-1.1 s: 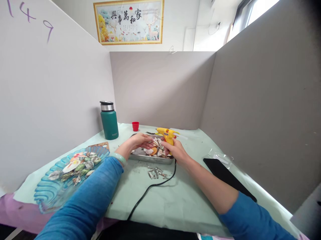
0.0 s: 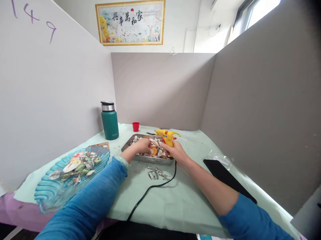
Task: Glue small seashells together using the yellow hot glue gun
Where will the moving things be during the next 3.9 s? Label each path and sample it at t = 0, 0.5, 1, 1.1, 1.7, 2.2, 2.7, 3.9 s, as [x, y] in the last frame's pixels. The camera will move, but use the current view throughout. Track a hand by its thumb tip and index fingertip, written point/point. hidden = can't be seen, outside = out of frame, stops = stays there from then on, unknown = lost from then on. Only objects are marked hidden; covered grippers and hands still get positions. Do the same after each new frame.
left hand: [150, 153]/[151, 149] [153, 146]/[153, 146] [160, 156]/[162, 156] [160, 157]/[162, 156] [157, 145]/[158, 146] [151, 149]/[149, 148] [141, 147]/[142, 146] [151, 147]/[152, 148]
right hand: [161, 143]/[161, 141] [166, 141]/[167, 138] [164, 144]/[165, 140] stops

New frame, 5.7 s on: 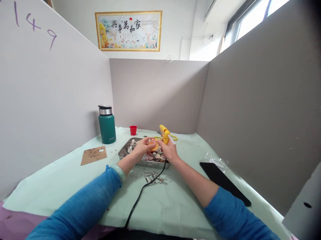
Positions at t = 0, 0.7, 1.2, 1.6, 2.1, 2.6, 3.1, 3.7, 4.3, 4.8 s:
orange scallop shell: [154, 145] [153, 145] [152, 144] [149, 142] [147, 141] [146, 140] stops
left hand: [158, 144]/[155, 140] [158, 144]/[156, 142] [157, 141]/[154, 142] [154, 140]/[150, 139] [150, 139]/[148, 138] [149, 139]/[148, 137] stops
right hand: [159, 140]/[161, 136] [160, 141]/[162, 139] [158, 141]/[160, 138] [160, 139]/[160, 141] [161, 142]/[160, 147] stops

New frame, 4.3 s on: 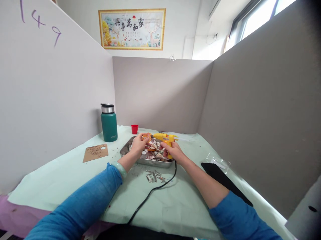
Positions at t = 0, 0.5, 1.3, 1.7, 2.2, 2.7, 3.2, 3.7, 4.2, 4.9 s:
right hand: [161, 143]/[160, 145] [161, 143]/[160, 145] [161, 142]/[160, 145] [161, 142]/[160, 146] [160, 143]/[160, 148] [160, 143]/[159, 149] [159, 143]/[160, 150] stops

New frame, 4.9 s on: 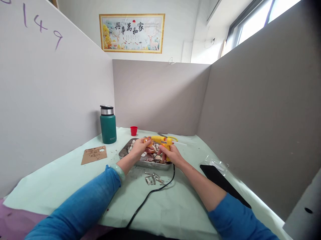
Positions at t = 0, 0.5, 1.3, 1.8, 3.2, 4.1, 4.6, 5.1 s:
yellow hot glue gun: [165, 141] [165, 141] [168, 139] [167, 139] [166, 140] [167, 139] [171, 136] [172, 135]
orange scallop shell: [147, 141] [150, 144] [150, 139] [150, 140] [149, 140] [150, 140] [157, 144] [158, 144]
left hand: [153, 141]/[152, 142] [154, 141]/[154, 143] [153, 138]/[153, 138] [154, 137]/[153, 138] [152, 136]/[152, 137] [153, 135]/[152, 137] [161, 142]/[161, 141] [162, 143]/[161, 144]
right hand: [159, 146]/[159, 154] [159, 145]/[159, 154] [160, 143]/[161, 150] [160, 144]/[161, 152] [160, 144]/[161, 152] [161, 143]/[161, 149] [163, 142]/[165, 139] [164, 141]/[167, 138]

